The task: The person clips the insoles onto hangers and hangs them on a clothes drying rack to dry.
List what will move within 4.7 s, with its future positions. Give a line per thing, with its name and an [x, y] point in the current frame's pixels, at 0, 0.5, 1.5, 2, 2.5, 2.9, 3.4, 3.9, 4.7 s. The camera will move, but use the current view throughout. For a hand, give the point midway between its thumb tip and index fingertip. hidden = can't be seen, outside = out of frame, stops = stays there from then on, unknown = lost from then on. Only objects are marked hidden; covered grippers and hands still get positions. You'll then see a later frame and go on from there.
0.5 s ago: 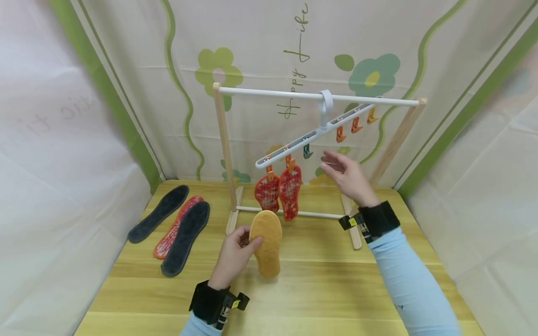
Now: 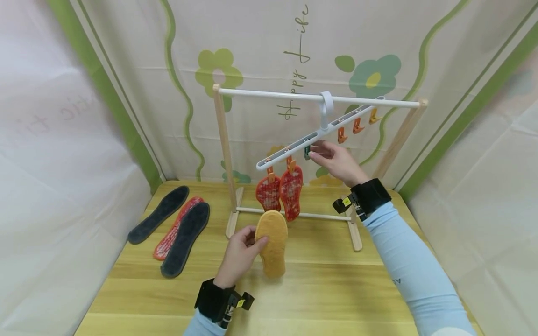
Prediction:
orange insole: [272, 244] [277, 238] [287, 211] [283, 204] [282, 201] [283, 200] [283, 198] [284, 197] [287, 194]
white clip hanger: [324, 131] [323, 133] [318, 136] [310, 136] stops
left hand: [266, 237] [270, 231] [280, 202] [277, 193] [277, 189] [278, 189] [277, 187] [280, 185] [282, 183]
right hand: [311, 150] [307, 153] [294, 150] [285, 149] stops

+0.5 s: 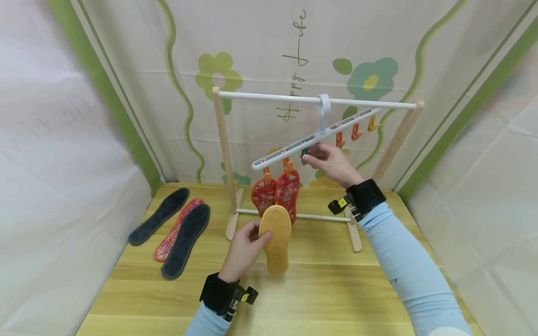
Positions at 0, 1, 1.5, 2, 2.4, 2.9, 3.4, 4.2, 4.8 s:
orange insole: [277, 239] [286, 211] [282, 205] [281, 202] [282, 201] [282, 198] [284, 198] [286, 195] [284, 193]
white clip hanger: [321, 134] [316, 137] [308, 137] [306, 137] stops
left hand: [270, 232] [279, 203] [276, 194] [276, 190] [277, 190] [277, 188] [279, 186] [281, 184] [277, 188]
right hand: [305, 154] [293, 152] [284, 150] [280, 148] stops

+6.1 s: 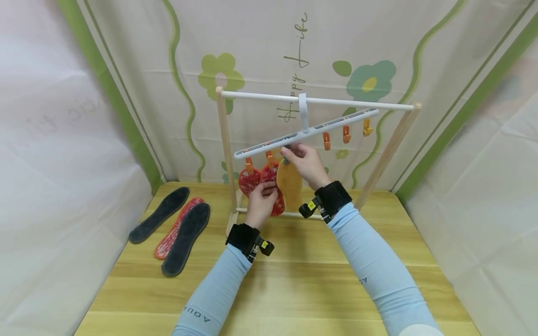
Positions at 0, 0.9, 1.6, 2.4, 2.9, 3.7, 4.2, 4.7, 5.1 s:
dark gray insole: [186, 239] [186, 239] [186, 239] [186, 239] [186, 239] [186, 239] [186, 239] [186, 239] [189, 217]
left hand: [276, 188] [275, 191] [263, 203] [224, 227] [208, 235] [182, 226] [181, 214] [181, 207] [185, 209]
right hand: [283, 147] [296, 152] [315, 183] [337, 219] [340, 237] [340, 256] [345, 266] [350, 272] [350, 281]

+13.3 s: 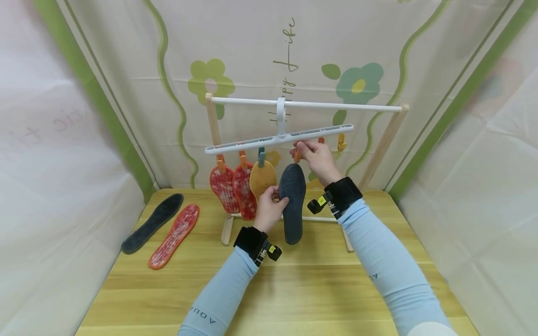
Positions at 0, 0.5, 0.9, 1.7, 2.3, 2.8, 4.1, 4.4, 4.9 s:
dark gray insole: [293, 203] [293, 199] [294, 197] [294, 193] [290, 187] [292, 184] [297, 176] stops
left hand: [286, 194] [287, 189] [288, 188] [288, 184] [282, 182] [281, 182] [278, 190] [275, 192] [263, 201]
right hand: [295, 144] [294, 141] [295, 141] [295, 140] [290, 141] [292, 140] [302, 144] [302, 145] [308, 150]

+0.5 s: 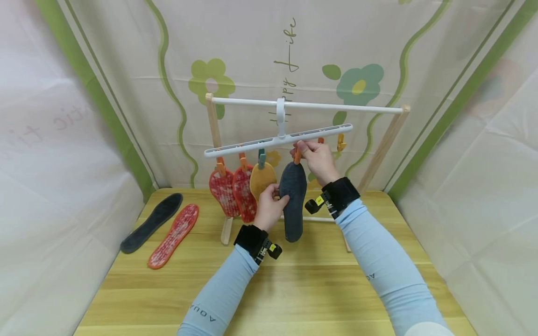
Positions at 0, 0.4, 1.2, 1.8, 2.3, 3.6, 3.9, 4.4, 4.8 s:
dark gray insole: [293, 201] [295, 199] [295, 195] [290, 189] [292, 185] [298, 178] stops
left hand: [287, 191] [288, 190] [289, 186] [283, 184] [282, 184] [278, 192] [276, 194] [263, 203] [247, 213]
right hand: [295, 143] [296, 143] [295, 142] [291, 143] [293, 142] [303, 146] [303, 147] [308, 152] [324, 168]

